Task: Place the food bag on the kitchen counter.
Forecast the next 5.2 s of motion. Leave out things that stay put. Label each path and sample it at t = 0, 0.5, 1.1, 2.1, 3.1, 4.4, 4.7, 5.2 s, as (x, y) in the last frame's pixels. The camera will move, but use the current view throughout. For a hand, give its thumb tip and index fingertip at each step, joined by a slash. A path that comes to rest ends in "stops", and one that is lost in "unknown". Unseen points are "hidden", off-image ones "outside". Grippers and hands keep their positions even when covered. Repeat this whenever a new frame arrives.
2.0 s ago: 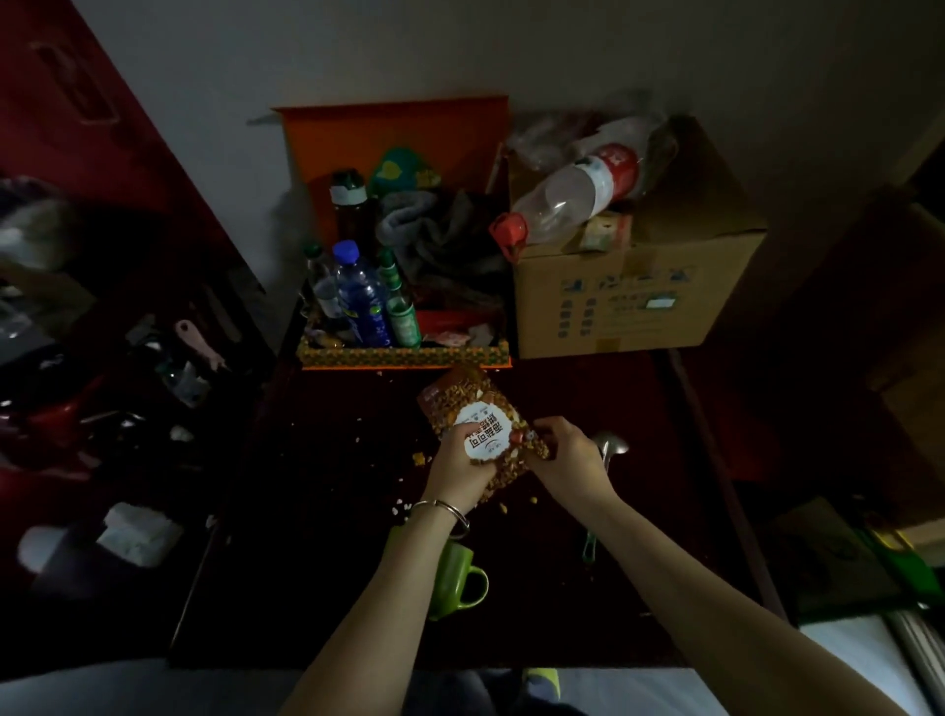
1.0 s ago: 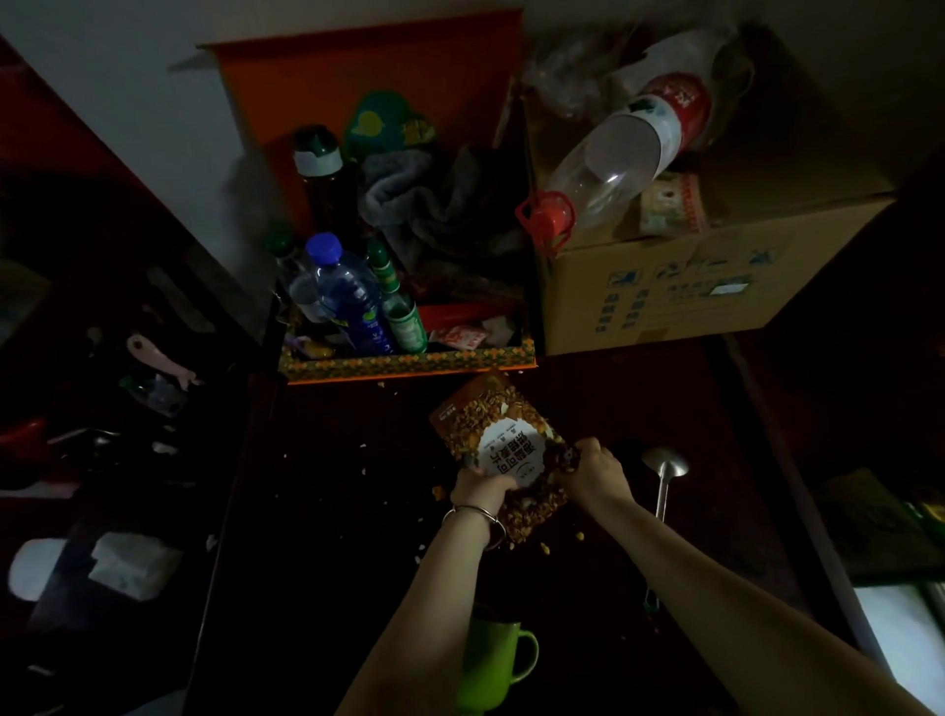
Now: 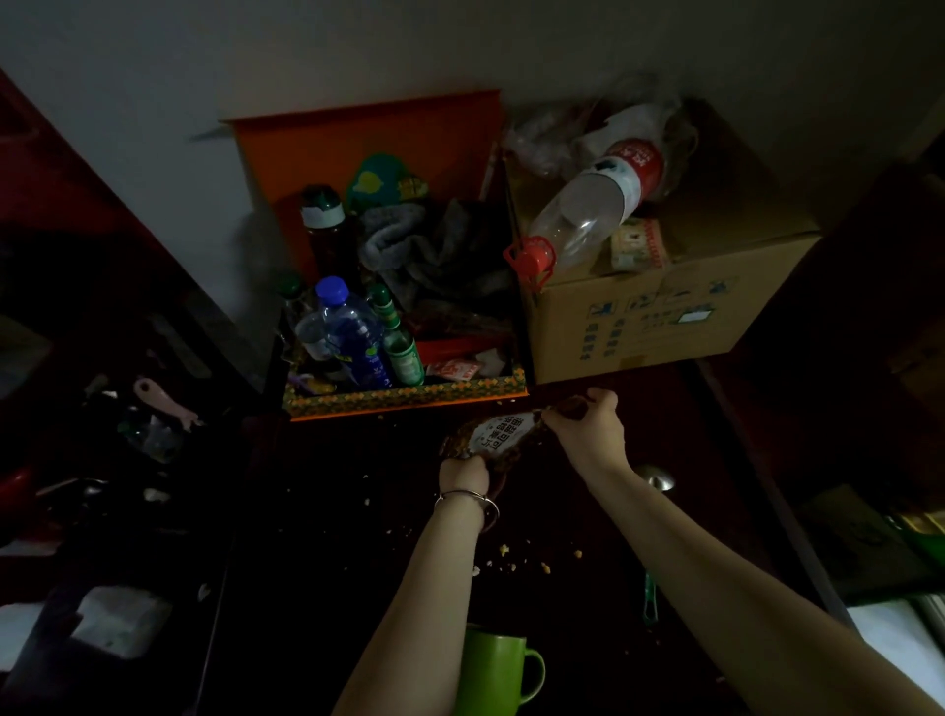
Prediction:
brown cereal pouch with white label: (499, 437) (530, 455) (719, 484) outside outside outside outside outside
left hand: (484, 461)/(485, 464) (499, 460)/(511, 458) (719, 531)/(727, 563) outside outside outside outside outside
right hand: (547, 404)/(590, 389) (554, 427)/(581, 397) (773, 497)/(773, 461) outside outside outside outside outside

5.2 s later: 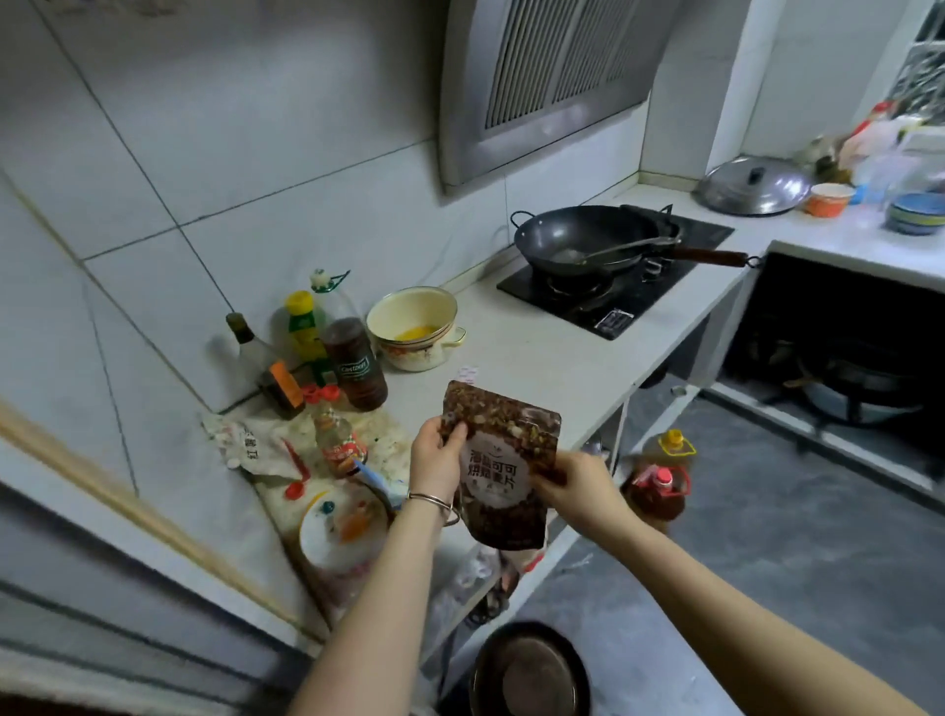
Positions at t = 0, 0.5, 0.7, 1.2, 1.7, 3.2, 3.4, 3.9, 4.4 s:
brown cereal pouch with white label: (499, 466) (443, 429) (440, 435) (440, 437) (441, 433) (437, 440) stops
left hand: (463, 425)/(464, 420) (410, 409)/(403, 401) (408, 420)/(403, 410) (409, 432)/(406, 414) (415, 424)/(385, 409) (412, 516)/(409, 455) (429, 572)/(427, 495) outside outside
right hand: (532, 478)/(534, 485) (473, 432)/(469, 435) (472, 433)/(468, 435) (469, 437)/(465, 430) (463, 436)/(469, 421) (440, 532)/(471, 486) (453, 580)/(488, 530) outside unknown

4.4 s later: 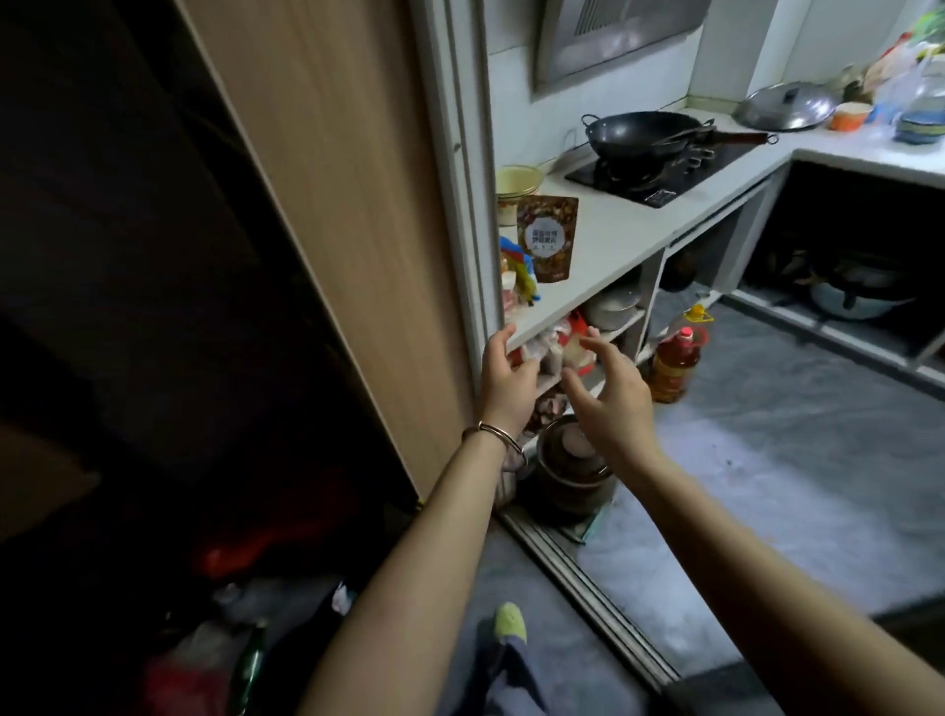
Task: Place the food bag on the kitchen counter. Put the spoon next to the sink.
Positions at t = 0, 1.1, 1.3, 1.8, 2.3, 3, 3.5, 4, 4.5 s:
metal spoon with green handle: hidden outside outside outside outside outside outside (9, 646) (234, 614)
left hand: (536, 364)/(517, 331) outside outside outside outside outside outside (6, 680)/(25, 650) (224, 648)/(243, 616)
right hand: (562, 367)/(579, 340) outside outside outside outside outside outside outside/(3, 629) (212, 609)/(231, 583)

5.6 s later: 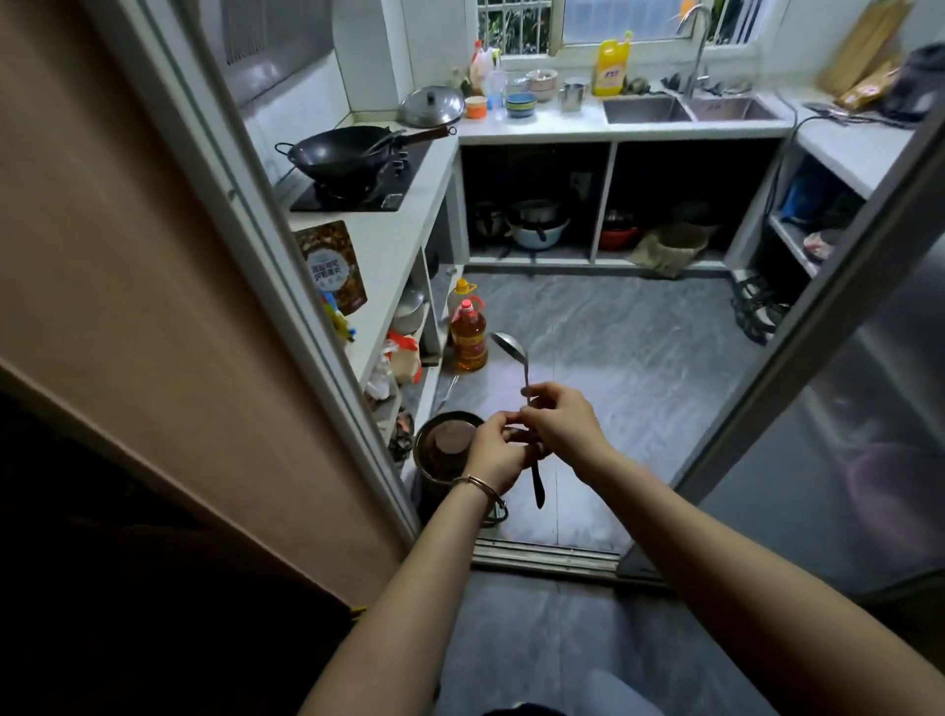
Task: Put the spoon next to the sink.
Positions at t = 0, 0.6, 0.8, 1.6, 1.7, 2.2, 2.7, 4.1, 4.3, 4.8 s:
metal spoon with green handle: (529, 416) (545, 287) (552, 260) (570, 160) (573, 154) (594, 114) (588, 97) (554, 58) (547, 56) (534, 62)
left hand: (541, 450)/(530, 422) (550, 309)/(545, 293) (555, 279)/(555, 262) (572, 177)/(569, 163) (575, 171)/(571, 159) (598, 131)/(594, 122) (592, 113)/(588, 104) (558, 64)/(552, 63) (553, 59)/(546, 58) (535, 64)/(534, 64)
right hand: (527, 414)/(522, 395) (543, 284)/(537, 274) (548, 259)/(545, 251) (569, 157)/(570, 153) (571, 151)/(572, 147) (592, 112)/(592, 107) (585, 99)/(585, 93) (553, 60)/(555, 60) (545, 60)/(548, 62) (534, 67)/(536, 64)

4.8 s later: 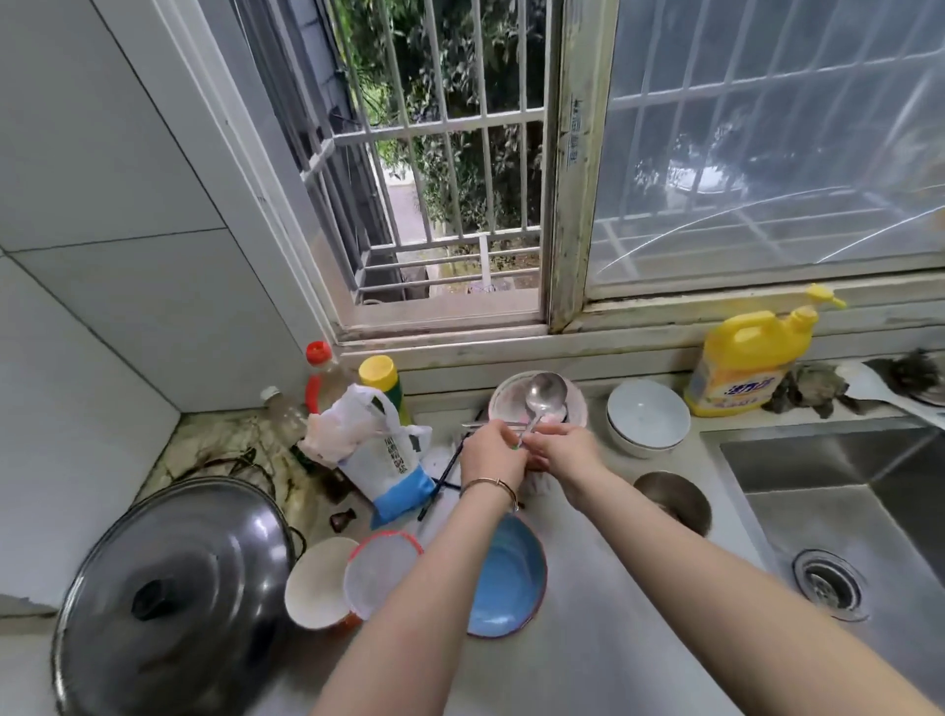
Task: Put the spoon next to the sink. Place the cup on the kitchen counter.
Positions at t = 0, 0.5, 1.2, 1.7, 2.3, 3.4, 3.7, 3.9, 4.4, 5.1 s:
metal spoon with green handle: (518, 441) (514, 439) (514, 441) (516, 443) (551, 504) hidden hidden hidden hidden hidden
left hand: (522, 446)/(521, 442) (517, 440)/(514, 437) (522, 448)/(514, 442) (524, 443)/(509, 431) (548, 534)/(524, 510) unknown
right hand: (522, 446)/(527, 443) (516, 445)/(521, 433) (521, 448)/(528, 429) (538, 441)/(538, 421) (556, 542)/(553, 503) unknown

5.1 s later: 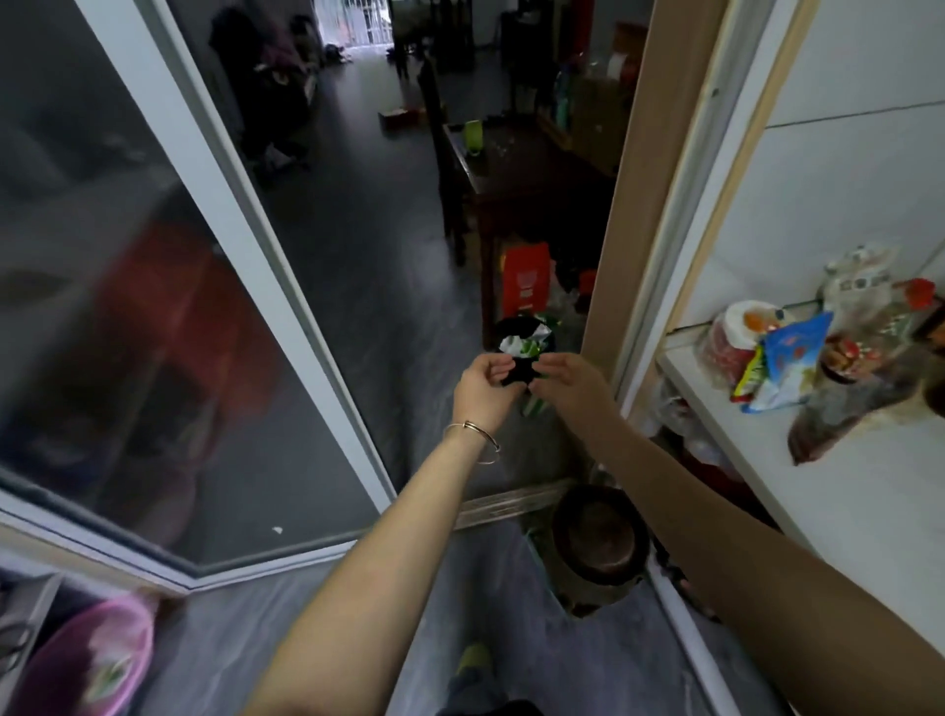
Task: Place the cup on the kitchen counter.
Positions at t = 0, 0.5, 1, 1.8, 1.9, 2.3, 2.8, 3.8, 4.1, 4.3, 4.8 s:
green mug: (474, 136) (474, 136) (474, 136) (474, 136) (474, 136) (474, 136) (474, 136) (474, 136) (475, 134) (478, 145) (481, 159)
left hand: (519, 385)/(509, 363) (467, 285)/(461, 270) (468, 200)/(461, 183) (449, 161)/(444, 151) (445, 155)/(442, 148) (447, 144)/(443, 138) (456, 121)/(452, 114) (452, 119)/(453, 111) (462, 120)/(464, 113) (467, 122)/(471, 116) (477, 128)/(484, 129)
right hand: (531, 387)/(539, 366) (471, 277)/(480, 264) (477, 197)/(479, 181) (453, 153)/(460, 144) (452, 150)/(459, 141) (454, 141)/(460, 133) (465, 119)/(469, 111) (461, 127)/(473, 125) (468, 132)/(480, 132) (472, 135)/(485, 137) (473, 146)/(485, 154)

